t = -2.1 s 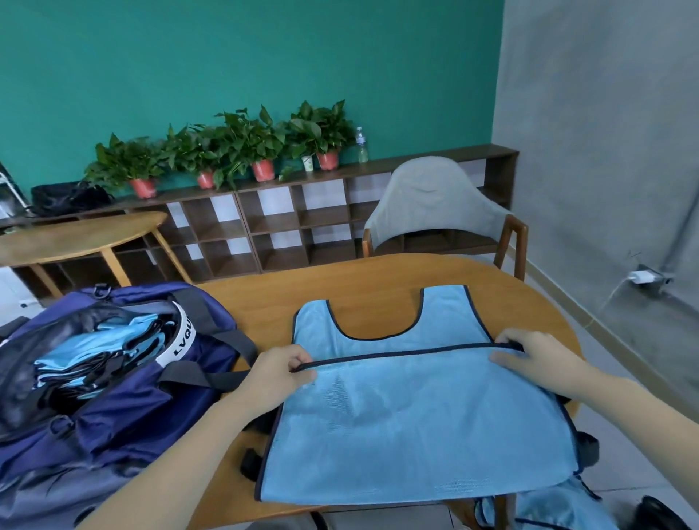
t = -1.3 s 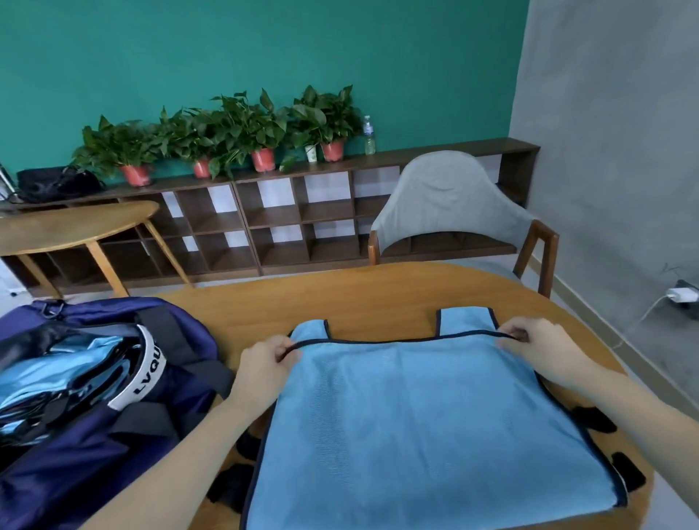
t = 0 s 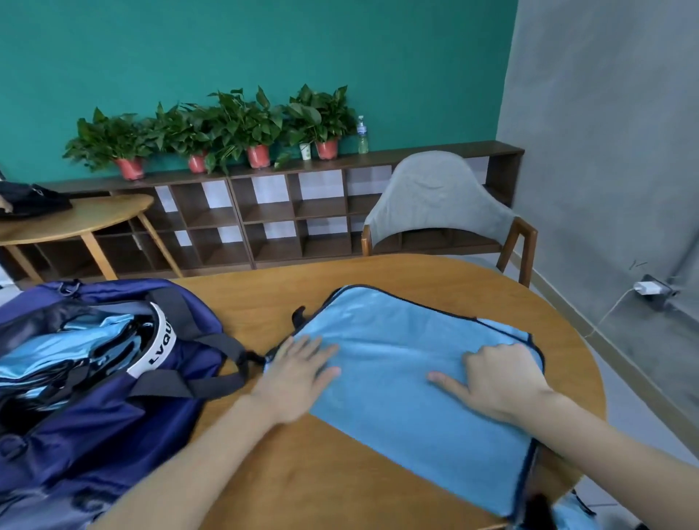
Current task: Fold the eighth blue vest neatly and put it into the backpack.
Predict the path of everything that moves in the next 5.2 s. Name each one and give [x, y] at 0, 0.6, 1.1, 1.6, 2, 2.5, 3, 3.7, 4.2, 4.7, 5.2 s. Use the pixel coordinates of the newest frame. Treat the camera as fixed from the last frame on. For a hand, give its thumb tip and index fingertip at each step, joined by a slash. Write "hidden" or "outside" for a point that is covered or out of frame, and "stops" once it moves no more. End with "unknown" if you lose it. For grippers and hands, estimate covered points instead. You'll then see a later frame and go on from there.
light blue vest with black trim: [410, 382] [382, 398] [378, 390] [381, 441] [383, 457] [396, 472] [383, 448] [378, 444] [371, 440] [372, 446] [383, 440]
left hand: [334, 366]/[333, 341] [367, 361]/[348, 334] [341, 465]/[343, 439] outside/[303, 524] outside [299, 410]/[295, 411] [287, 388]/[287, 382] [312, 415]/[312, 391] [301, 365]/[284, 371] [339, 400]/[329, 370] [423, 486]/[382, 414]
right hand: [433, 371]/[480, 380] [434, 391]/[431, 354] [486, 471]/[470, 443] outside/[487, 492] [504, 529]/[501, 523] [470, 401]/[474, 408] [442, 363]/[442, 366] [382, 389]/[386, 390] [383, 369]/[384, 360] [346, 401]/[342, 358] [373, 406]/[363, 372]

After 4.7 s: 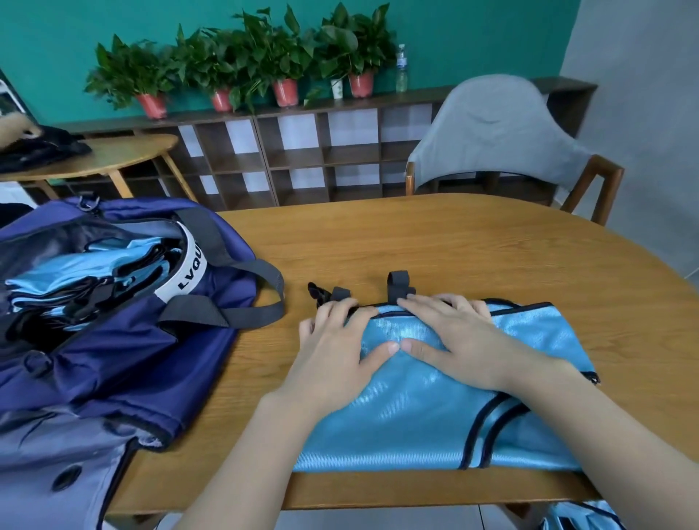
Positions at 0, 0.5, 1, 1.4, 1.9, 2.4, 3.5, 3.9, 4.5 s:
light blue vest with black trim: [431, 393] [449, 387] [443, 330] [449, 335] [451, 331] [461, 330] [454, 322] [453, 324] [448, 324]
left hand: [394, 340]/[378, 308] [508, 442]/[447, 359] [372, 324]/[354, 287] [431, 407]/[428, 375] [476, 394]/[472, 372] [463, 306]/[465, 301] [503, 387]/[494, 390] [500, 390]/[495, 386] [459, 392]/[456, 377]
right hand: [403, 342]/[395, 296] [439, 349]/[419, 313] [489, 319]/[499, 313] [505, 432]/[485, 380] [512, 386]/[504, 382] [507, 303]/[497, 288] [516, 247]/[472, 277] [504, 257]/[498, 300] [472, 347]/[460, 323]

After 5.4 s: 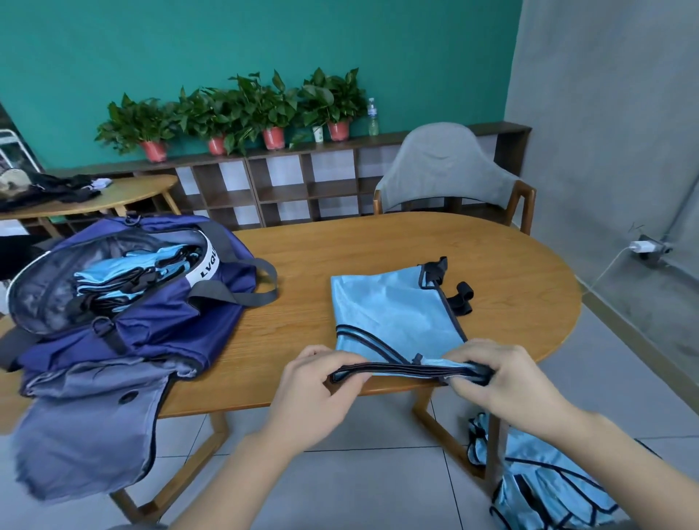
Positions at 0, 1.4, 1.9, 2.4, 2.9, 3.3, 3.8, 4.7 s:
light blue vest with black trim: [395, 326] [394, 308] [385, 302] [383, 310] [389, 317] [391, 323] [391, 324] [378, 309]
left hand: [365, 372]/[368, 362] [341, 284]/[337, 276] [355, 296]/[361, 295] [371, 319]/[349, 340] [387, 283]/[394, 275] [390, 290]/[388, 275] [390, 290]/[387, 274] [366, 342]/[369, 330]
right hand: [452, 375]/[440, 371] [400, 268]/[402, 268] [389, 299]/[411, 315] [413, 297]/[408, 292] [393, 274]/[392, 267] [402, 266]/[400, 266] [411, 266]/[406, 264] [408, 325]/[404, 316]

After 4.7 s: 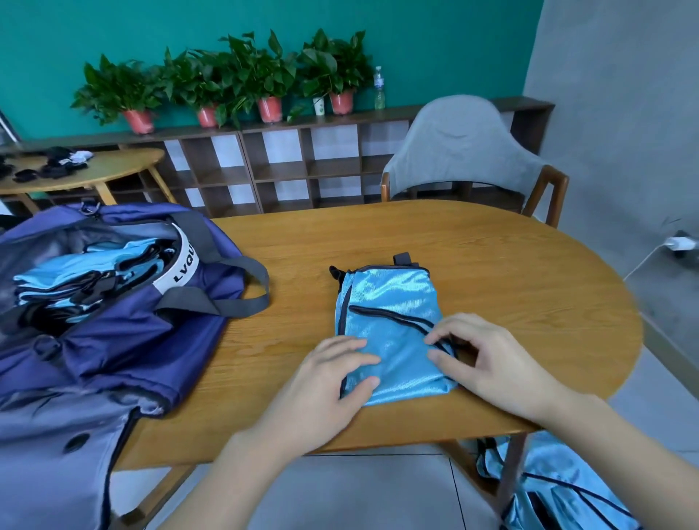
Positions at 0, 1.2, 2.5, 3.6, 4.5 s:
light blue vest with black trim: [393, 333] [410, 355] [415, 360] [316, 369] [21, 242]
left hand: [378, 378]/[380, 359] [371, 310]/[369, 304] [416, 359]/[391, 363] [286, 356]/[298, 346] outside
right hand: [432, 356]/[427, 345] [431, 310]/[434, 313] [417, 355]/[422, 322] [345, 375]/[344, 357] [62, 237]/[76, 215]

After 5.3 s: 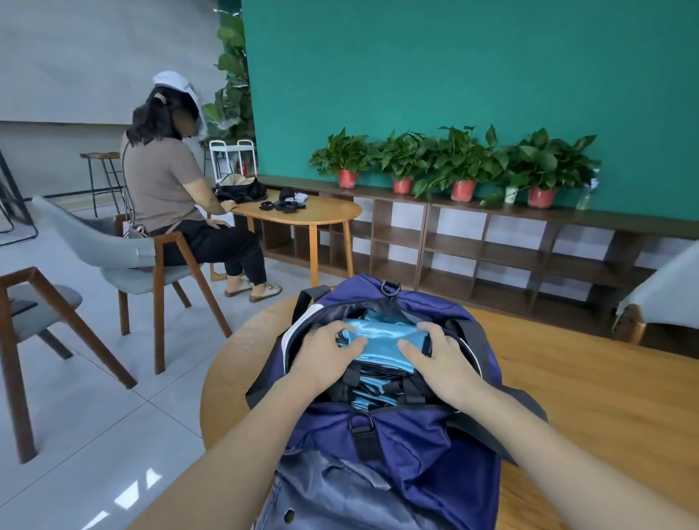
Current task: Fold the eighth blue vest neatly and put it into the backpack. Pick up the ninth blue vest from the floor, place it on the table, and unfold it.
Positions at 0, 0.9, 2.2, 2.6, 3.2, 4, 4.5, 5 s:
purple and gray backpack: [382, 404] [396, 377] [368, 372] stops
left hand: [366, 335]/[356, 332] [363, 275]/[339, 291] outside unknown
right hand: [402, 338]/[415, 327] [436, 281]/[473, 290] outside unknown

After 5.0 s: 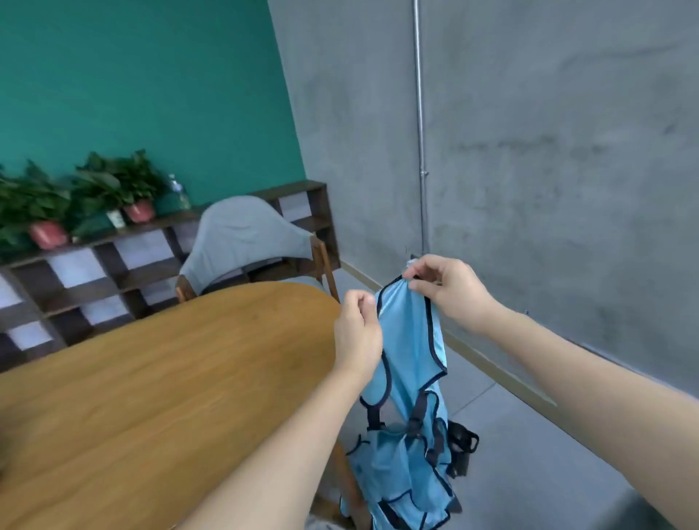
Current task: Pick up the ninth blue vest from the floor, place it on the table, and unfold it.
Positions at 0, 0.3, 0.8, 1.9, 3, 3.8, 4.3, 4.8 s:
light blue vest with black trim: [406, 377] [362, 324] [205, 174] [204, 376] [161, 345] [172, 400] [211, 406] [221, 410]
left hand: [372, 296]/[376, 308] [293, 221]/[294, 215] outside [95, 372]/[109, 354] outside [34, 496]/[67, 485] [146, 363]/[163, 353] [191, 338]/[186, 338]
right hand: [415, 288]/[409, 284] [387, 140]/[373, 132] outside [188, 339]/[194, 330] [216, 260]/[213, 261] [219, 397]/[239, 397] [202, 337]/[198, 337] [197, 328]/[197, 329]

